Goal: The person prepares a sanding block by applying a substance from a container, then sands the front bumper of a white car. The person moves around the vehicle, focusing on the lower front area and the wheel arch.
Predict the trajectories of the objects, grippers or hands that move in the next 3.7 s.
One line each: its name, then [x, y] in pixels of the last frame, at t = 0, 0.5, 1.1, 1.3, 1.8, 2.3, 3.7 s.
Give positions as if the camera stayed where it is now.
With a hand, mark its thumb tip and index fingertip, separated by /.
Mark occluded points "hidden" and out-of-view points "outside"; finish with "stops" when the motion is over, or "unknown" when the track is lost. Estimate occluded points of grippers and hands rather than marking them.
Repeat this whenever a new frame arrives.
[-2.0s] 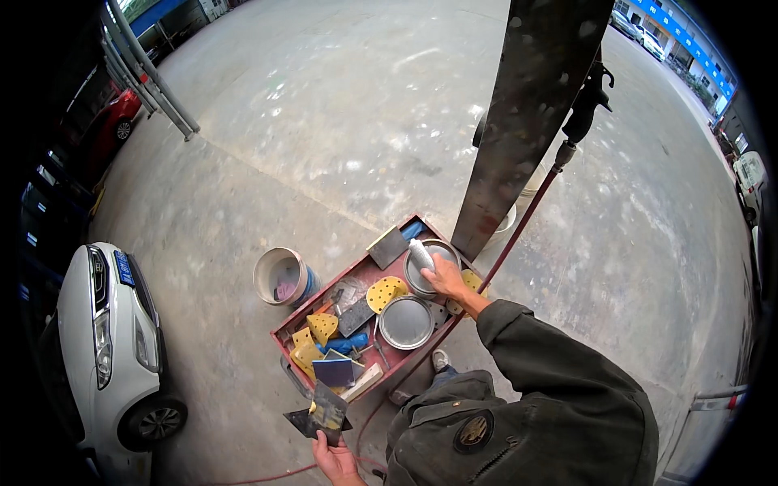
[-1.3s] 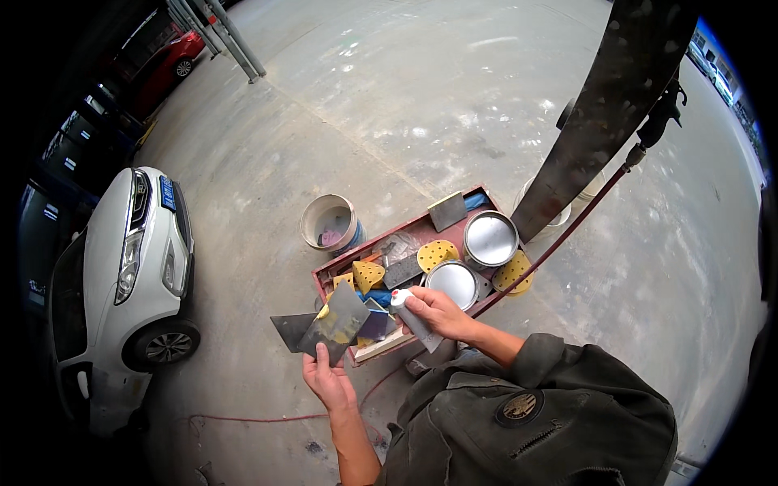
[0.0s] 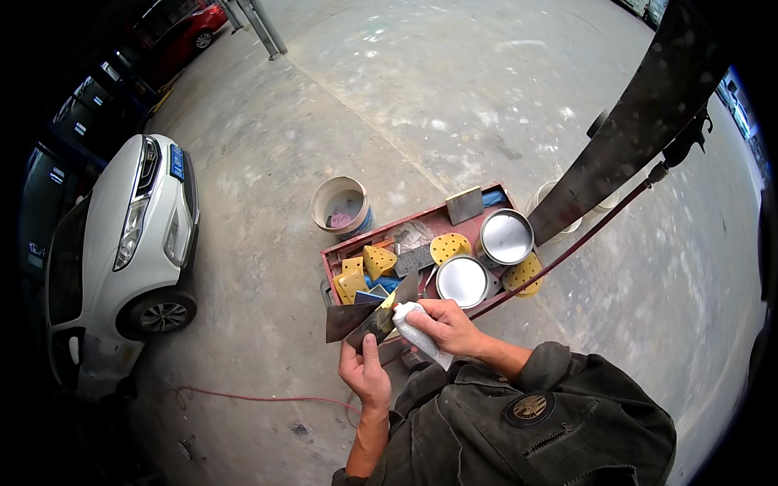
white hardener tube: [422, 334] [423, 335] [425, 333] [424, 332] [427, 330] [442, 328] [497, 246]
metal scraper with yellow putty blob: [384, 313] [385, 314] [386, 313] [385, 313] [383, 311] [390, 310] [402, 372]
plain metal scraper blade: [345, 321] [346, 323] [347, 321] [347, 321] [348, 320] [358, 320] [366, 347]
left hand: [368, 336]/[368, 325] [369, 338]/[367, 328] [369, 337]/[367, 326] [368, 335]/[366, 325] [367, 334]/[366, 325] [372, 330]/[371, 321] [373, 384]/[379, 372]
right hand: [410, 316]/[400, 324] [411, 317]/[401, 325] [412, 315]/[402, 324] [411, 313]/[402, 323] [411, 309]/[400, 321] [417, 303]/[407, 320] [388, 346]/[385, 350]

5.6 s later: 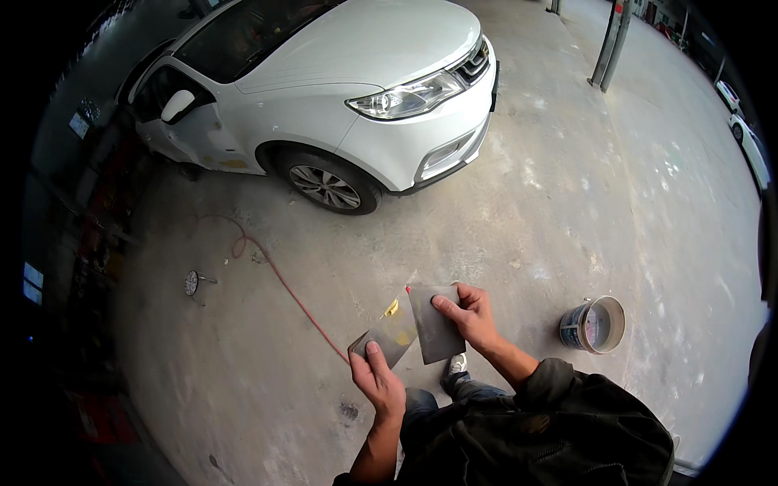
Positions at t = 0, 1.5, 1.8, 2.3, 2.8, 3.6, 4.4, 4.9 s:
metal scraper with yellow putty blob: [388, 335] [327, 141] [331, 136] [338, 129] [336, 137] [329, 136] [331, 133] [334, 141]
plain metal scraper blade: [436, 322] [361, 128] [364, 129] [369, 127] [384, 118] [369, 126] [362, 134] [363, 137]
left hand: [368, 345]/[373, 340] [309, 134]/[314, 146] [313, 131]/[318, 144] [318, 126]/[324, 136] [317, 127]/[320, 139] [316, 130]/[321, 141] [310, 128]/[314, 140] [315, 136]/[318, 148]
right hand: [434, 300]/[440, 310] [349, 158]/[332, 136] [353, 154]/[338, 133] [364, 145]/[349, 126] [371, 141]/[360, 123] [355, 153]/[340, 133] [350, 156]/[335, 135] [356, 152]/[344, 134]

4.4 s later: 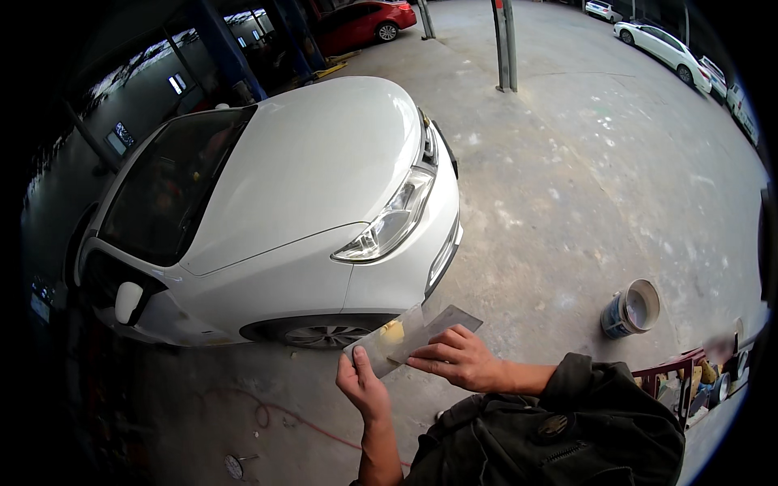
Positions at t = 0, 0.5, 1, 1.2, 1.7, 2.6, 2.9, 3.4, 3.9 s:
metal scraper with yellow putty blob: [389, 340] [395, 347] [400, 355] [386, 338] [367, 333] [399, 349] [402, 348] [408, 356] [398, 348]
plain metal scraper blade: [439, 332] [445, 336] [451, 313] [429, 335] [397, 339] [420, 352] stops
left hand: [358, 347]/[369, 357] [369, 352]/[378, 362] [374, 350]/[382, 362] [362, 341]/[367, 355] [349, 333]/[351, 344] [387, 348]/[391, 350] [390, 348]/[394, 349] [395, 350]/[399, 348] [388, 348]/[392, 351]
right hand: [437, 361]/[411, 352] [444, 355]/[423, 347] [447, 346]/[427, 332] [423, 366]/[405, 349] [397, 353]/[387, 340] [415, 365]/[409, 357] [415, 365]/[410, 358] [423, 345]/[417, 340] [416, 364]/[410, 357]

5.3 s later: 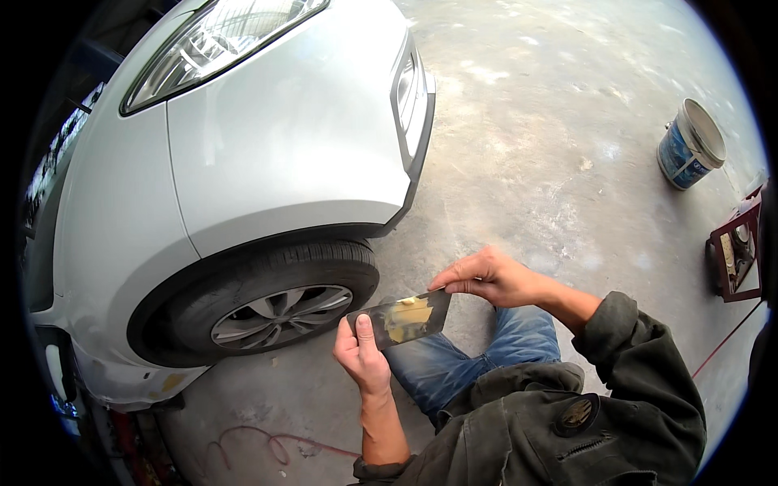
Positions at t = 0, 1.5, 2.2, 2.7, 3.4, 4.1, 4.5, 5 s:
metal scraper with yellow putty blob: [400, 321] [389, 310] [394, 309] [382, 317] [387, 303] [408, 297] [409, 290] [424, 308]
plain metal scraper blade: [423, 294] [439, 276] [429, 274] [443, 278] [448, 297] [444, 308] [439, 291] [449, 281]
left hand: [363, 316]/[372, 317] [367, 308]/[379, 317] [365, 311]/[377, 324] [365, 312]/[376, 315] [366, 309]/[376, 320] [384, 301]/[391, 311] [386, 302]/[393, 315] [392, 300]/[398, 311]
right hand: [451, 292]/[433, 285] [446, 316]/[422, 308] [448, 298]/[430, 288] [447, 321]/[425, 309] [453, 317]/[435, 311] [452, 326]/[436, 322] [448, 320]/[435, 314] [467, 278]/[458, 273]

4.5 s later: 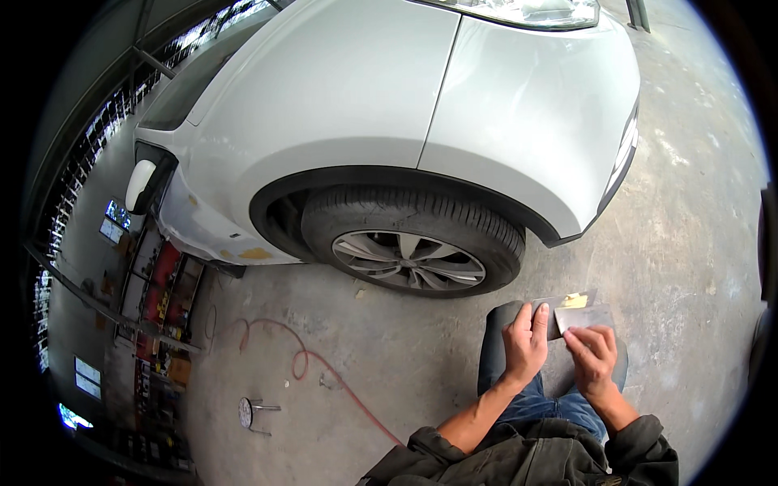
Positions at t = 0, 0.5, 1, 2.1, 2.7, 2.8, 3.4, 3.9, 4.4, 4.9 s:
metal scraper with yellow putty blob: [562, 306] [562, 328] [556, 313] [543, 318] [558, 309] [553, 311] [557, 313] [569, 306] [565, 324] [565, 315]
plain metal scraper blade: [585, 322] [591, 318] [582, 325] [588, 334] [582, 324] [571, 337] [595, 316] [598, 316] [593, 310] [591, 328]
left hand: [539, 305]/[534, 320] [544, 307]/[538, 318] [540, 310]/[536, 322] [523, 311]/[529, 316] [535, 307]/[531, 323] [533, 306]/[529, 322] [545, 303]/[542, 315] [552, 305]/[549, 319] [541, 301]/[545, 313] [554, 307]/[560, 309]
right hand: [574, 350]/[572, 339] [606, 324]/[602, 316] [574, 353]/[570, 342] [571, 363]/[564, 349] [571, 354]/[566, 342] [574, 351]/[569, 340] [586, 343]/[584, 330] [589, 345]/[587, 330] [609, 317]/[603, 309] [606, 305]/[599, 304]

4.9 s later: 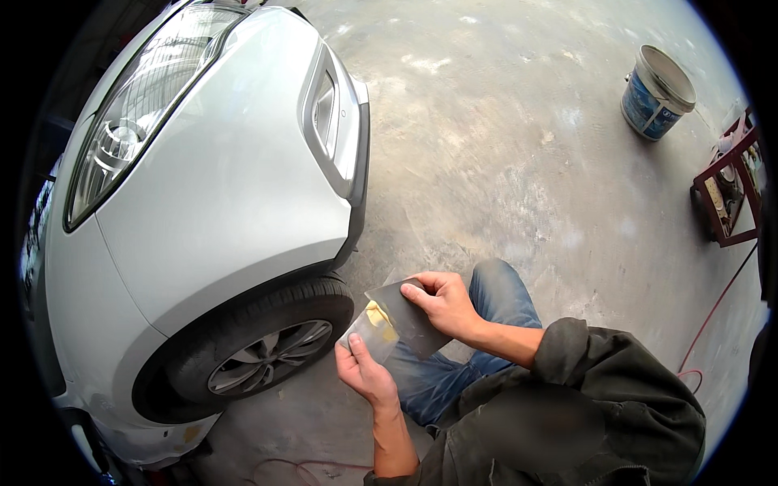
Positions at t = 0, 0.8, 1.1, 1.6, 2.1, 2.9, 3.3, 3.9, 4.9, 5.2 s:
metal scraper with yellow putty blob: [371, 332] [390, 327] [371, 313] [341, 336] [333, 332] [311, 354] [311, 362] [310, 365] [313, 359] [313, 357]
plain metal scraper blade: [411, 316] [414, 297] [440, 275] [394, 301] [380, 309] [350, 256] [343, 254] stops
left hand: [351, 337]/[363, 329] [349, 323]/[363, 332] [335, 321]/[348, 320] [319, 336]/[332, 332] [307, 338]/[323, 340] [284, 363]/[292, 365] [287, 363]/[291, 364] [289, 367]/[287, 367] [291, 363]/[299, 366] [292, 361]/[299, 364]
right hand: [405, 287]/[402, 288] [427, 291]/[414, 291] [447, 253]/[440, 249] [388, 339]/[376, 329] [376, 344]/[363, 336] [336, 277]/[334, 266] [326, 277]/[326, 265] stops

